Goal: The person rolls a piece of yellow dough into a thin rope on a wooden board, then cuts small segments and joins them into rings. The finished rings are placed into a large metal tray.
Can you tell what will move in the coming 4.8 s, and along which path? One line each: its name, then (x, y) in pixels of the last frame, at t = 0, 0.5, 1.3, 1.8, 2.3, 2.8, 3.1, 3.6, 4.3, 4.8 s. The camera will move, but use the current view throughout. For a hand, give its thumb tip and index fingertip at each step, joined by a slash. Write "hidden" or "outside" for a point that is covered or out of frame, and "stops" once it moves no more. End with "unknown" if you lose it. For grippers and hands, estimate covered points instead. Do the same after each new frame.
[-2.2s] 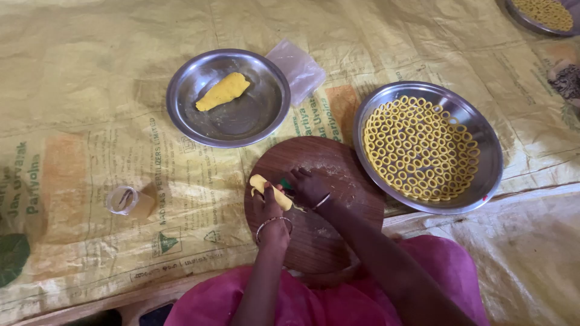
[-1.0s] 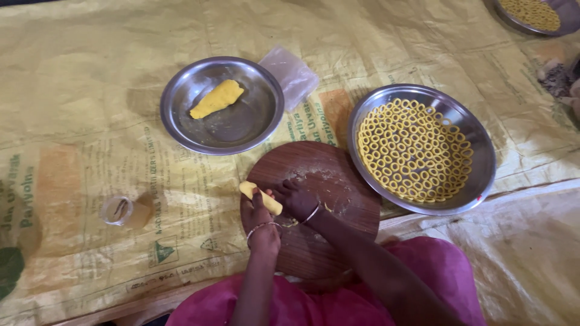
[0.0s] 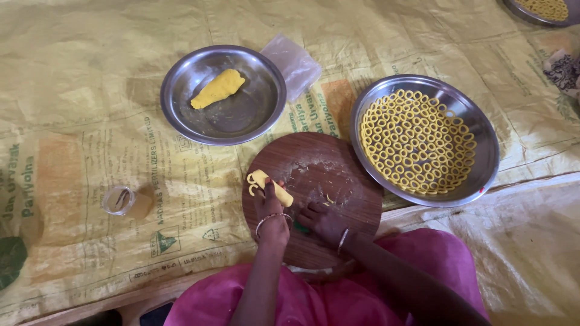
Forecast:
green plastic lid: (302, 226) (303, 232) (315, 185) (316, 186) (320, 199) (317, 212) (321, 203) (321, 207) (324, 223) (323, 219)
left hand: (267, 181)/(265, 181) (267, 182)/(266, 181) (271, 183)/(270, 182) (274, 182)/(277, 183) stops
right hand: (305, 228)/(295, 215) (305, 233)/(298, 222) (318, 191)/(313, 173) (325, 194)/(320, 178) (325, 204)/(320, 190) (326, 218)/(319, 207) (330, 210)/(322, 190) (329, 207)/(321, 193) (324, 229)/(323, 216) (330, 225)/(324, 212)

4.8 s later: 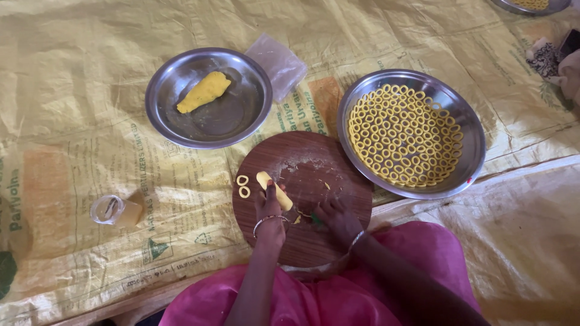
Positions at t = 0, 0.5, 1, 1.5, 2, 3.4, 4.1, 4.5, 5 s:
small yellow dough roll: (275, 190) (276, 195) (258, 184) (297, 165) (305, 232) (306, 219) (307, 190) (311, 208) (328, 194)
green plastic lid: (316, 218) (329, 198) (240, 226) (227, 225) stops
left hand: (269, 183)/(272, 185) (287, 187)/(283, 185) (258, 171)/(254, 165) (297, 176)/(284, 159) (279, 195)/(269, 182) (275, 191)/(265, 182) (278, 192)/(268, 182) (280, 196)/(273, 189) (286, 197)/(277, 185)
right hand: (325, 223)/(318, 211) (329, 201)/(329, 188) (261, 211)/(255, 205) (302, 168)/(296, 163) (297, 235)/(297, 203) (281, 235)/(277, 209) (297, 183)/(298, 158) (299, 221)/(296, 205) (315, 191)/(322, 164)

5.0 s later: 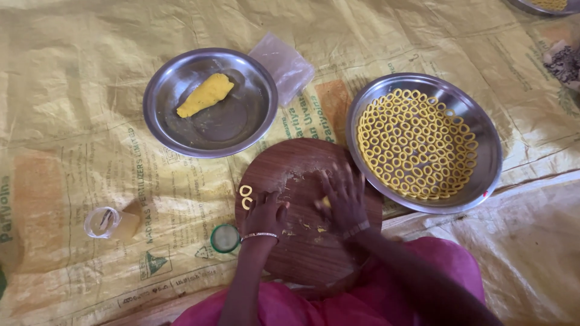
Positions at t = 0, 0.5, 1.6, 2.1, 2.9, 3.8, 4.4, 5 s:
small yellow dough roll: (330, 202) (322, 202) (321, 221) (301, 184) (304, 198) (339, 198) (332, 196) (332, 195)
green plastic lid: (226, 238) (226, 238) (226, 238) (226, 238) hidden (252, 224) (266, 225) (306, 221)
left hand: (286, 206)/(277, 192) (285, 205)/(275, 192) (284, 202)/(274, 190) (269, 201)/(263, 192) (235, 220)/(228, 203) (246, 224)/(229, 214) (263, 223)/(257, 213) (296, 220)/(292, 211)
right hand: (317, 199)/(325, 170) (308, 212)/(315, 184) (312, 255)/(306, 226) (274, 167)/(279, 143) (286, 199)/(284, 175) (339, 195)/(345, 179) (328, 193)/(335, 176) (326, 194)/(336, 175)

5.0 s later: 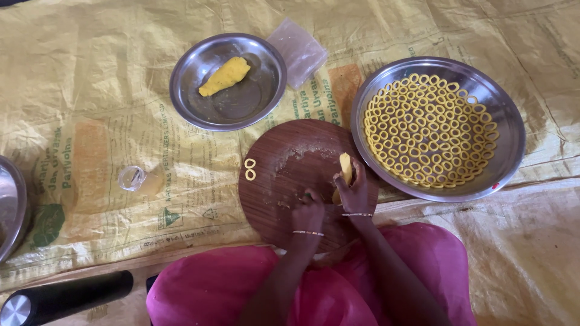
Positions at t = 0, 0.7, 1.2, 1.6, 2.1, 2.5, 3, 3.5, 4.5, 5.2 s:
green plastic lid: (309, 197) hidden hidden (310, 190) (304, 191) (298, 193) (292, 195) (299, 191) (314, 182) (306, 194)
left hand: (308, 198)/(305, 189) (320, 202)/(318, 193) (314, 196)/(312, 188) (307, 203)/(304, 189) (321, 206)/(320, 197) (281, 196)/(276, 188) (293, 201)/(287, 191) (314, 205)/(310, 199) (314, 198)/(312, 179) (309, 212)/(301, 190)
right hand: (336, 175)/(351, 158) (341, 173)/(354, 158) (345, 170)/(359, 156) (346, 168)/(358, 156) (346, 171)/(358, 159) (345, 171)/(356, 159) (347, 174)/(359, 160) (346, 173)/(359, 159) (355, 172)/(369, 155) (351, 172)/(365, 152)

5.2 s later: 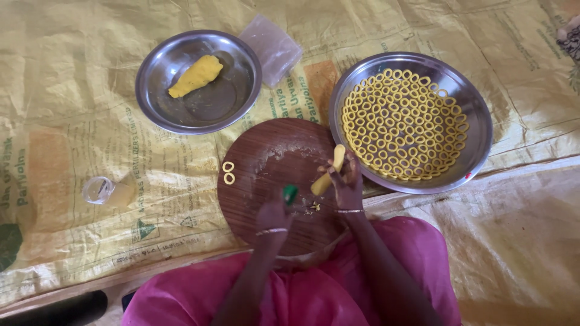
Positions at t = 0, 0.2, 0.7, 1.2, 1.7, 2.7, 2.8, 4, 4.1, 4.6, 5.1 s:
small yellow dough roll: (331, 171) (318, 187) (318, 204) (300, 200) (301, 174) (297, 178) (301, 200) (299, 145) (300, 149) (296, 182) (290, 171)
green plastic lid: (289, 194) (250, 194) (209, 214) (195, 211) stops
left hand: (291, 212)/(282, 190) (251, 196)/(245, 180) (214, 216)/(211, 207) (230, 203)/(230, 195) (267, 209)/(263, 187) (269, 201)/(262, 187) (272, 202)/(264, 189) (269, 199)/(266, 190) (271, 198)/(268, 191) (273, 204)/(273, 204) (271, 203)/(271, 197)
right hand: (331, 170)/(344, 150) (321, 181)/(332, 163) (309, 206)/(320, 180) (290, 200)/(302, 175) (287, 152)/(288, 126) (288, 159)/(293, 136) (283, 198)/(281, 173) (275, 126)/(282, 106) (275, 131)/(287, 109) (283, 202)/(288, 176) (271, 175)/(272, 151)

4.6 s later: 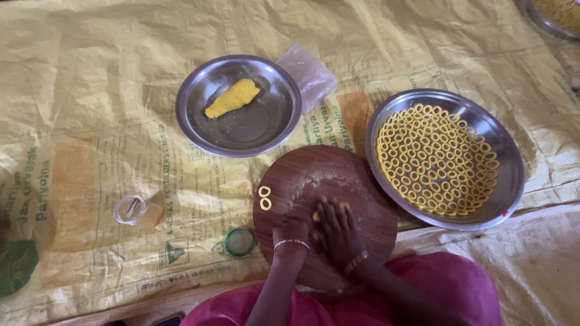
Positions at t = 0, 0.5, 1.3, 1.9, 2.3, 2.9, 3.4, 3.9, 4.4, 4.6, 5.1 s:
small yellow dough roll: (330, 212) (319, 200) (315, 191) (326, 213) (320, 186) (343, 232) (323, 187) (336, 226) (324, 191) (332, 209) (338, 199)
right hand: (317, 232)/(322, 205) (299, 203)/(300, 179) (300, 175)/(301, 153) (329, 231)/(329, 206) (311, 172)/(318, 149) (349, 250)/(344, 226) (306, 167)/(308, 145) (328, 251)/(323, 223) (298, 180)/(297, 159) (308, 223)/(302, 200) (347, 205)/(351, 189)

